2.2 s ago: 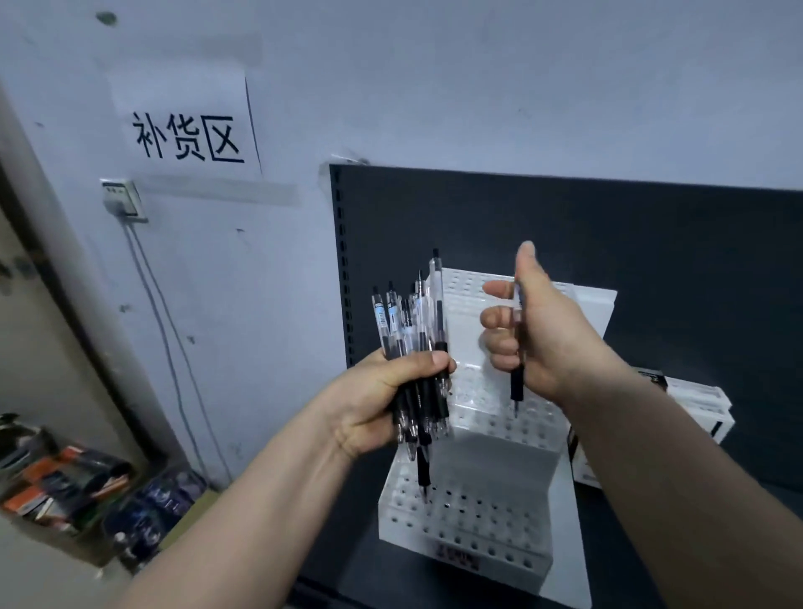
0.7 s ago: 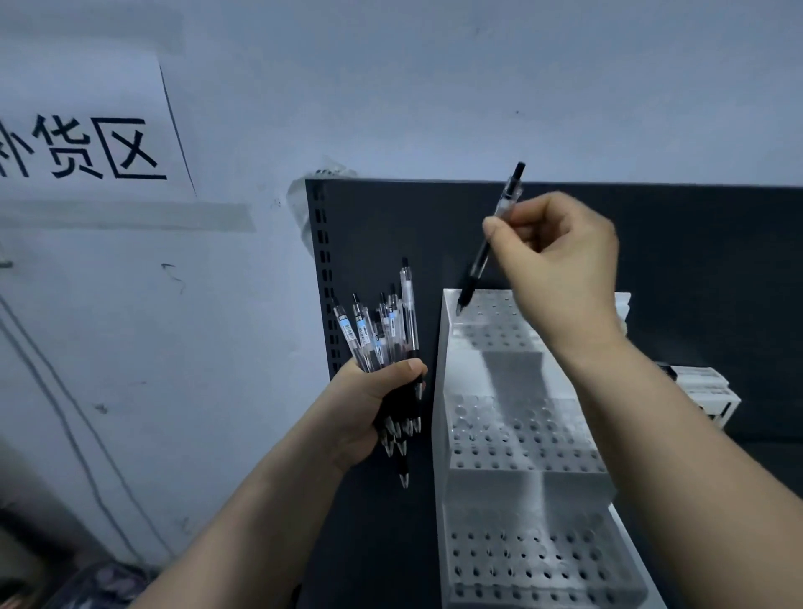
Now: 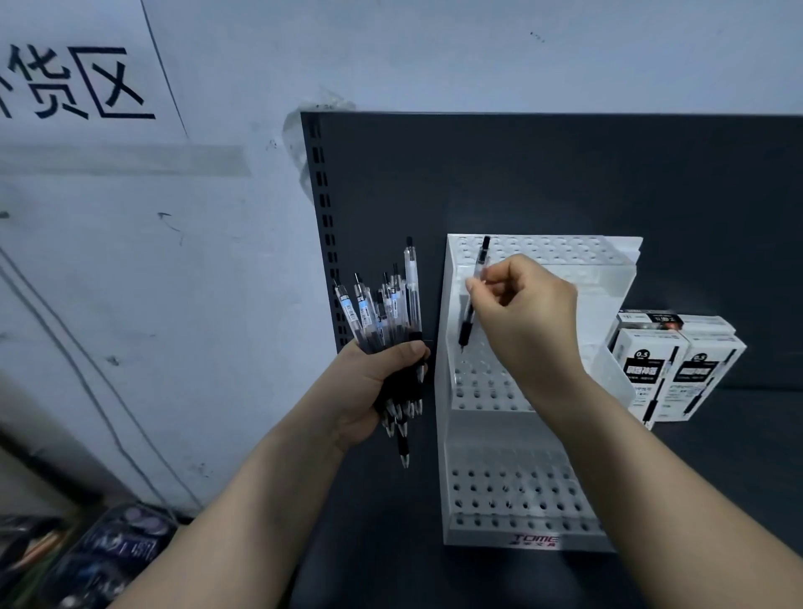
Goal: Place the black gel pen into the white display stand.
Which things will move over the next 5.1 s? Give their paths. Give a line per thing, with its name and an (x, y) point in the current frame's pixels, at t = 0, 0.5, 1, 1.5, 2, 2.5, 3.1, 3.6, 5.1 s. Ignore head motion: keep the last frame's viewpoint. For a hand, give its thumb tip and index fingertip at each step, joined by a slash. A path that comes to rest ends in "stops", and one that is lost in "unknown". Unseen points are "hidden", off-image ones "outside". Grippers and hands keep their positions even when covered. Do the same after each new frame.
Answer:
bunch of black gel pens: (391, 352) (396, 376) (388, 397) (387, 380) (389, 384) (403, 413) (378, 397) (387, 398) (379, 415)
black gel pen: (474, 294) (459, 320) (459, 320) (459, 320) hidden hidden hidden hidden hidden
black gel pen: hidden hidden (444, 344) (477, 302) (464, 331) hidden hidden hidden hidden
black gel pen: hidden hidden hidden hidden hidden (452, 380) (486, 319) (471, 345) hidden
left hand: (426, 348)/(427, 346) (440, 382)/(438, 376) (421, 395)/(433, 395) (415, 362)/(423, 360) (419, 377)/(422, 377) (440, 404)/(447, 398) (414, 383)/(414, 378) (426, 391)/(426, 389) (414, 389)/(419, 396)
right hand: (475, 277)/(480, 289) (445, 313)/(446, 313) (452, 315)/(437, 312) (475, 280)/(478, 290) (462, 311)/(478, 326) (443, 361)/(455, 363) (486, 285)/(493, 296) (470, 321)/(485, 314) (491, 291)/(522, 312)

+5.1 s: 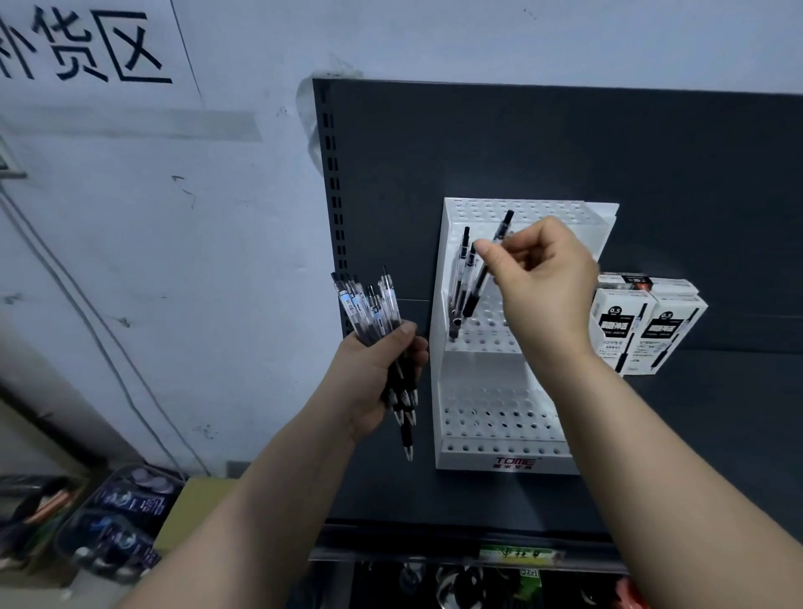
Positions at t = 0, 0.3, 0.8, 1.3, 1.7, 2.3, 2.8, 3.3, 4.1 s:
bunch of black gel pens: (384, 348) (398, 357) (426, 366) (428, 332) (395, 342) (397, 346) (416, 348) (395, 348) (392, 337)
black gel pen: (487, 267) (460, 306) hidden hidden hidden hidden hidden hidden hidden
black gel pen: hidden hidden (458, 338) (482, 285) (495, 243) (471, 267) (471, 267) (471, 267) hidden
black gel pen: hidden hidden hidden hidden hidden hidden (475, 386) (514, 248) (479, 281)
left hand: (414, 326)/(419, 331) (424, 339)/(435, 353) (463, 353)/(472, 356) (464, 317)/(471, 319) (421, 315)/(428, 320) (426, 323)/(433, 331) (449, 319)/(456, 325) (423, 322)/(427, 323) (420, 315)/(424, 315)
right hand: (482, 237)/(507, 254) (455, 273)/(477, 291) (451, 317)/(447, 327) (488, 263)/(497, 259) (499, 225)/(507, 224) (491, 270)/(491, 274) (448, 358)/(452, 358) (522, 236)/(520, 228) (480, 206)/(477, 211)

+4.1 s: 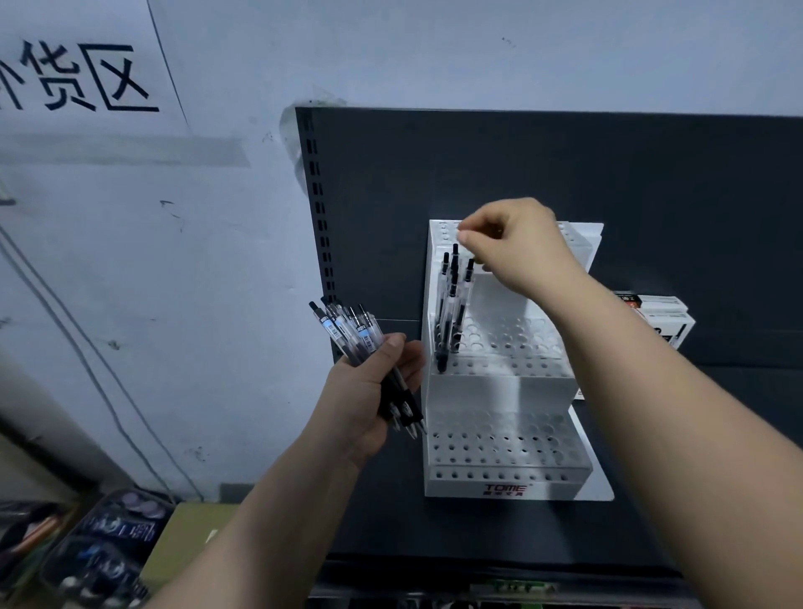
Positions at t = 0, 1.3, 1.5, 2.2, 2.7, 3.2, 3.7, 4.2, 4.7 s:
bunch of black gel pens: (375, 363) (401, 377) (422, 391) (387, 388) (415, 397) (413, 404) (392, 392) (422, 396) (405, 388)
black gel pen: hidden hidden (453, 407) (470, 304) hidden hidden hidden hidden hidden
black gel pen: hidden hidden hidden hidden (439, 396) (471, 377) (470, 319) (465, 322) hidden
left hand: (403, 340)/(407, 340) (425, 366)/(440, 352) (457, 385)/(475, 378) (412, 366)/(426, 365) (448, 389)/(462, 387) (447, 396)/(456, 391) (417, 374)/(433, 373) (447, 389)/(451, 391) (434, 376)/(451, 373)
right hand: (461, 230)/(459, 235) (477, 295)/(479, 313) (441, 351)/(443, 356) (475, 289)/(480, 295) (442, 354)/(445, 362) (470, 346)/(468, 351) (474, 299)/(479, 304) (464, 338)/(468, 344) (527, 287)/(514, 283)

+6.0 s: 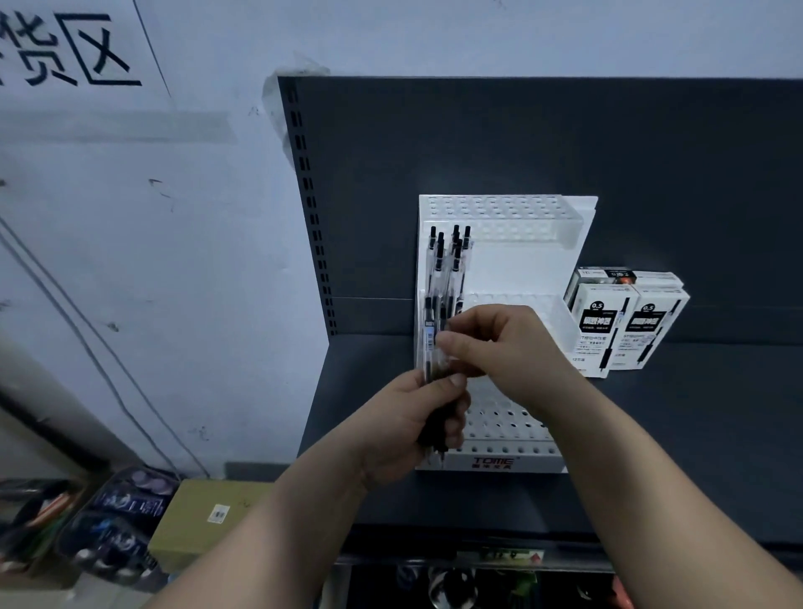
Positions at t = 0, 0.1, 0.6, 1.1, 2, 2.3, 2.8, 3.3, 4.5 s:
bunch of black gel pens: (432, 377) (432, 377) (388, 364) (405, 370) hidden hidden hidden hidden hidden
black gel pen: (444, 364) (450, 356) (481, 246) (467, 278) hidden hidden hidden hidden hidden
left hand: (471, 377)/(487, 378) (457, 372)/(479, 369) (412, 352)/(438, 346) (419, 358)/(445, 368) (413, 332)/(416, 305) (420, 345)/(421, 316) (778, 448)/(739, 393) outside outside
right hand: (439, 337)/(445, 335) (452, 331)/(451, 333) (492, 216)/(487, 212) (469, 296)/(465, 298) (469, 277)/(469, 279) (478, 298)/(486, 284) outside outside outside

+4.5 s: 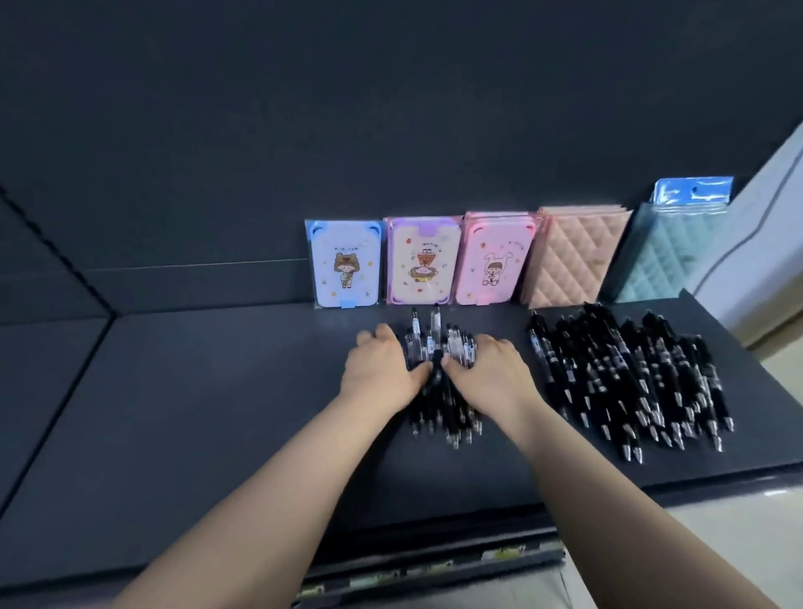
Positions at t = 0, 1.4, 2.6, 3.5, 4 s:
second bunch of black gel pens: (439, 377) outside hidden outside outside
left hand: (431, 364)/(383, 336) outside unknown
right hand: (446, 356)/(472, 354) outside unknown

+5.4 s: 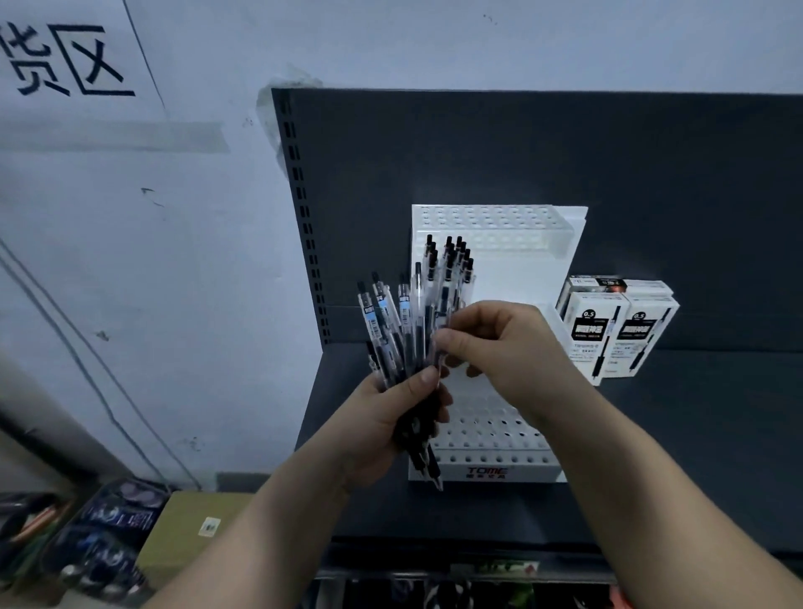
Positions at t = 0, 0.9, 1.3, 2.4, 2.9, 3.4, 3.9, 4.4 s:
second bunch of black gel pens: (404, 370) (396, 388) (419, 402) (398, 392) (429, 409) (402, 396) (406, 395) (427, 414)
black gel pen: (440, 342) (470, 282) (473, 281) hidden hidden hidden hidden hidden
black gel pen: hidden hidden (453, 355) (475, 291) hidden hidden hidden hidden
black gel pen: hidden hidden hidden hidden (452, 370) (494, 258) (472, 302) (465, 303)
left hand: (446, 375)/(448, 379) (426, 389)/(438, 378) (467, 408)/(473, 400) (429, 386)/(445, 383) (466, 402)/(480, 407) (430, 376)/(447, 381) (438, 377)/(452, 382) (474, 413)/(487, 411)
right hand: (434, 338)/(440, 336) (474, 272)/(471, 272) (446, 337)/(451, 343) (478, 279)/(487, 280) (454, 353)/(457, 348) (495, 250)/(502, 250) (476, 286)/(479, 295) (449, 353)/(447, 349)

